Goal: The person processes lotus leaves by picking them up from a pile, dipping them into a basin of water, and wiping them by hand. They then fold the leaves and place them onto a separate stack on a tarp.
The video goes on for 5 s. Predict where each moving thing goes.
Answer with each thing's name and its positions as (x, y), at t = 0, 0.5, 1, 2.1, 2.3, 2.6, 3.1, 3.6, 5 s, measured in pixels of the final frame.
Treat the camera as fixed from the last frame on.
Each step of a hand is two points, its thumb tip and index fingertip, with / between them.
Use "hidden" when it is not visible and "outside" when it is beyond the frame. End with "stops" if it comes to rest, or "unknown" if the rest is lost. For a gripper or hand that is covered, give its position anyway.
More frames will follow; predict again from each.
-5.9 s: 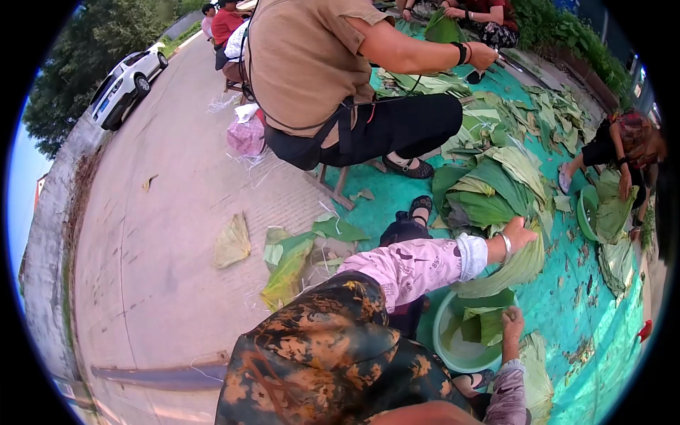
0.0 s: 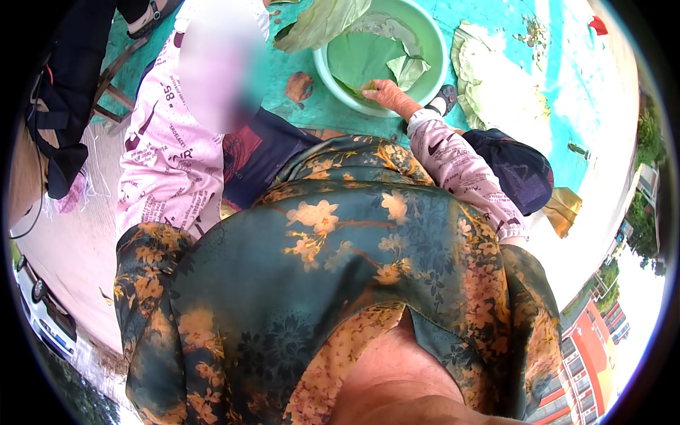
pale green lotus leaf: hidden hidden hidden (517, 116) (515, 111) (522, 117) (547, 118) (540, 118) (544, 111)

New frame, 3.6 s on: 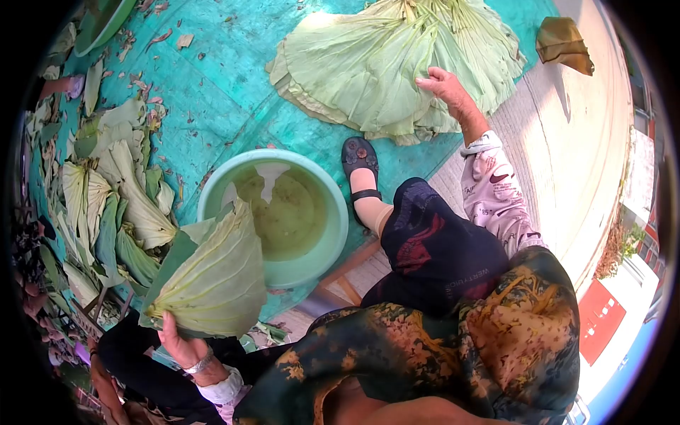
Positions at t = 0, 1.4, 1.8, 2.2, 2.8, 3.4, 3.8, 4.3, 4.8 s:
pale green lotus leaf: (397, 76) (388, 73) (385, 56) (332, 99) (386, 79) (387, 81) (387, 83) (381, 80) (366, 78)
right hand: (420, 77)/(426, 77) (407, 54)/(415, 53) (405, 30)/(407, 18) (350, 91)/(340, 83) (405, 58)/(403, 59) (412, 70)/(415, 68) (419, 99)/(415, 99) (420, 62)/(422, 50) (374, 30)/(375, 29)

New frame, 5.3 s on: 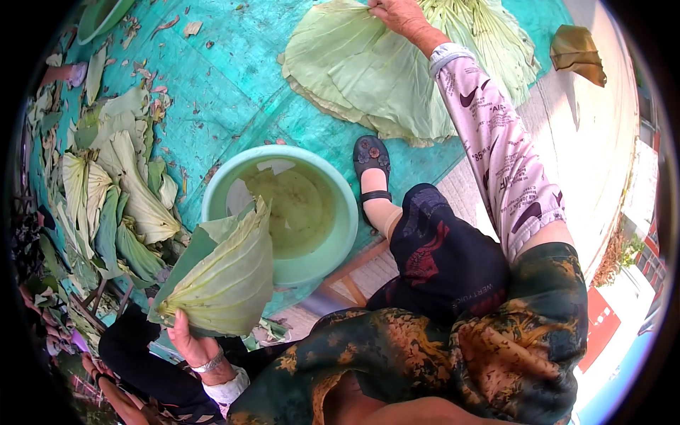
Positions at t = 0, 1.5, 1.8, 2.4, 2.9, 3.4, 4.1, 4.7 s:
bunch of folded lotus leaves: (220, 274) (221, 273) (222, 273) (224, 273) (226, 273) (214, 276) (217, 323) (240, 331)
pale green lotus leaf: (370, 66) (337, 60) (369, 72) (378, 68) (372, 75) stops
right hand: (374, 9)/(375, 5) (369, 26)/(363, 22) (399, 25)/(398, 21) (404, 6)/outside (392, 59)/(396, 35) (396, 68)/(396, 46) (208, 325)/(196, 302) (217, 328)/(202, 317)

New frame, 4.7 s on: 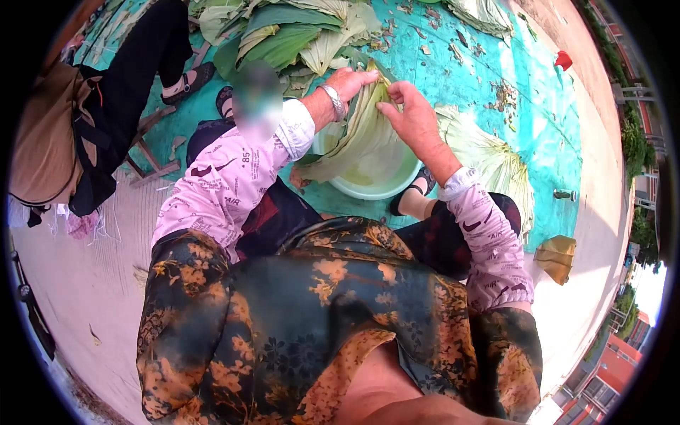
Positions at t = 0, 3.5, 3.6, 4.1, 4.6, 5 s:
bunch of folded lotus leaves: (359, 130) hidden hidden hidden (344, 92) (349, 61)
light green lotus leaf: hidden hidden hidden hidden (396, 125) (463, 106)

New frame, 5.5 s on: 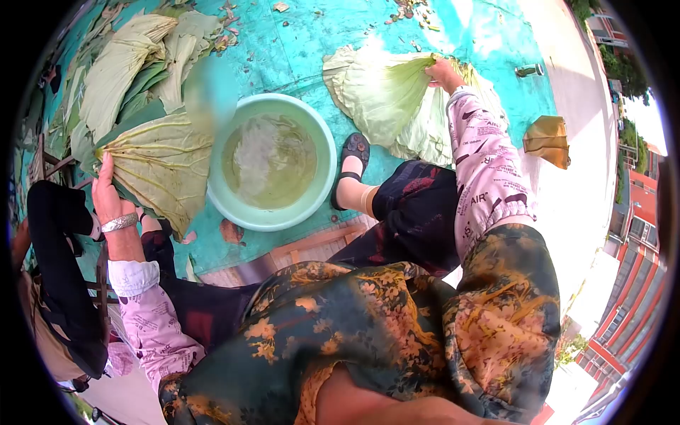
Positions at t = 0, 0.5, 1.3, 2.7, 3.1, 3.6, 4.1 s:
bunch of folded lotus leaves: (163, 161) (170, 157) (212, 144) (184, 123) (177, 139) (175, 151) (171, 167)
light green lotus leaf: (393, 96) (409, 92) (303, 155) stops
yellowish lotus leaf with curled edge: hidden hidden hidden (248, 133) (265, 138) (290, 136) (294, 138)
left hand: (106, 154)/(110, 147) (110, 153)/(116, 145) (174, 115)/(182, 110) (129, 117)/(140, 114) (108, 126)/(116, 114) (94, 127)/(107, 108) (83, 140)/(96, 120)
right hand: (423, 68)/(422, 63) (456, 63)/(470, 62) (232, 109)/(230, 92) (250, 102)/(246, 92) (278, 164)/(268, 158) (296, 179)/(284, 162) (295, 189)/(281, 171)

